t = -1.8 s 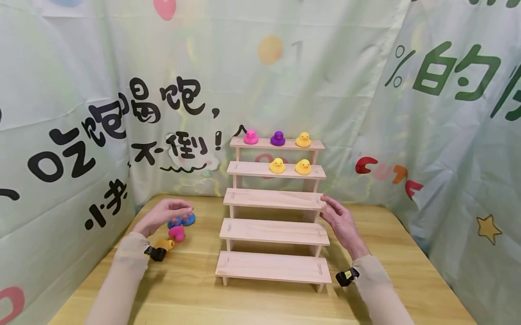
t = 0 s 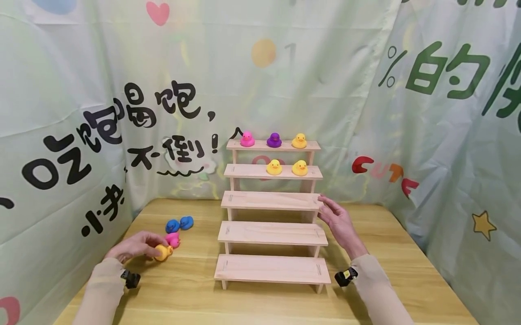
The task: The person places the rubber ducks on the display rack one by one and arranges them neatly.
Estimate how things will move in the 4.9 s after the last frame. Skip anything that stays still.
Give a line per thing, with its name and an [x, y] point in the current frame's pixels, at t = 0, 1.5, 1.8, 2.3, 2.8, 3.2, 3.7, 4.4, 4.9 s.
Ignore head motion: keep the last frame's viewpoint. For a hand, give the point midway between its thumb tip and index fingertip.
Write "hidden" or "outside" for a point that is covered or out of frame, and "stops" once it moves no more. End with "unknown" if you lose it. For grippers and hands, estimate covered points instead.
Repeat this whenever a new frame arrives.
yellow rubber duck: [163, 253] [171, 232] [174, 222] [188, 209] [198, 196] [205, 188] [213, 180] [225, 169] [233, 166]
left hand: [167, 253] [179, 230] [181, 220] [195, 205] [203, 193] [209, 184] [217, 176] [231, 164] [237, 162]

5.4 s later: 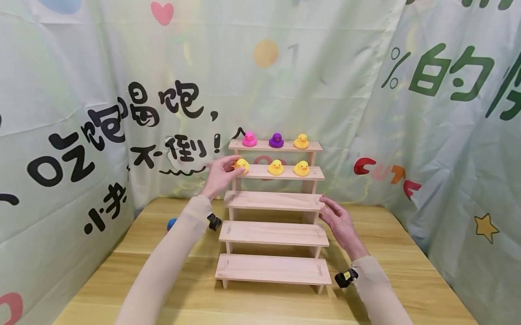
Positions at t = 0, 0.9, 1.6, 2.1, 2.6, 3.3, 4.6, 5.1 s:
left hand: [248, 163] [253, 163] [251, 161] [238, 168] [221, 180] [204, 199] [189, 219] [191, 224]

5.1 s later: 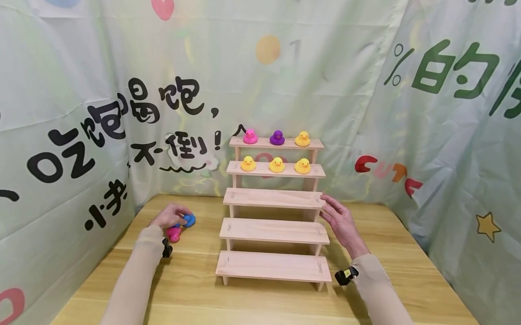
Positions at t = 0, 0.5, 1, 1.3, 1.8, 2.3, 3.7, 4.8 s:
blue rubber duck: [189, 220] [189, 218] [190, 203] [194, 199] [200, 194] [213, 189] [255, 187] [283, 193]
left hand: [192, 221] [193, 214] [196, 201] [199, 196] [206, 189] [216, 185] [260, 183] [292, 189]

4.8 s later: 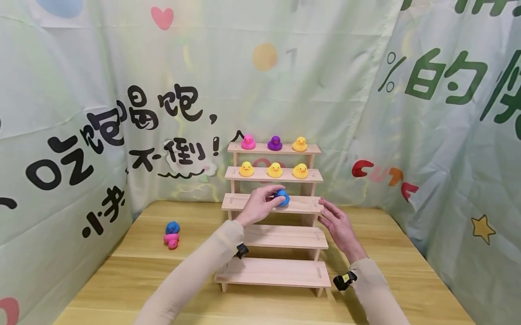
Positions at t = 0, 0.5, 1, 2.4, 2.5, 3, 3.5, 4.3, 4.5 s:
blue rubber duck: [282, 198] [292, 199] [299, 200] stops
left hand: [290, 194] [301, 195] [308, 196] [309, 196] [308, 195] [297, 191] [277, 197] [234, 198] [225, 201]

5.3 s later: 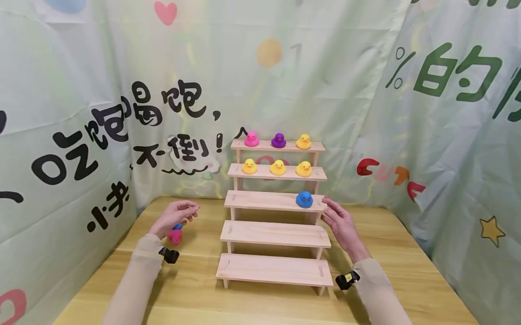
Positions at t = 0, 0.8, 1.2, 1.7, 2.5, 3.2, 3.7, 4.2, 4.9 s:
blue rubber duck: [177, 226] [177, 226] [177, 226] [176, 224] [176, 224] [181, 216] [184, 208] [189, 204] [194, 197]
left hand: [202, 210] [185, 215] [181, 218] [180, 223] [180, 223] [186, 214] [188, 205] [194, 200] [198, 191]

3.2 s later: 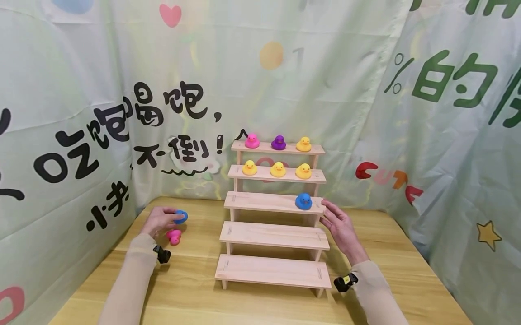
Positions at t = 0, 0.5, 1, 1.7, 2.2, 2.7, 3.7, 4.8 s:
blue rubber duck: [181, 217] [184, 208] [189, 205] [194, 197] [201, 194] [214, 193] [246, 195] [262, 197]
left hand: [185, 215] [187, 205] [193, 201] [197, 192] [203, 189] [217, 188] [250, 193] [269, 194]

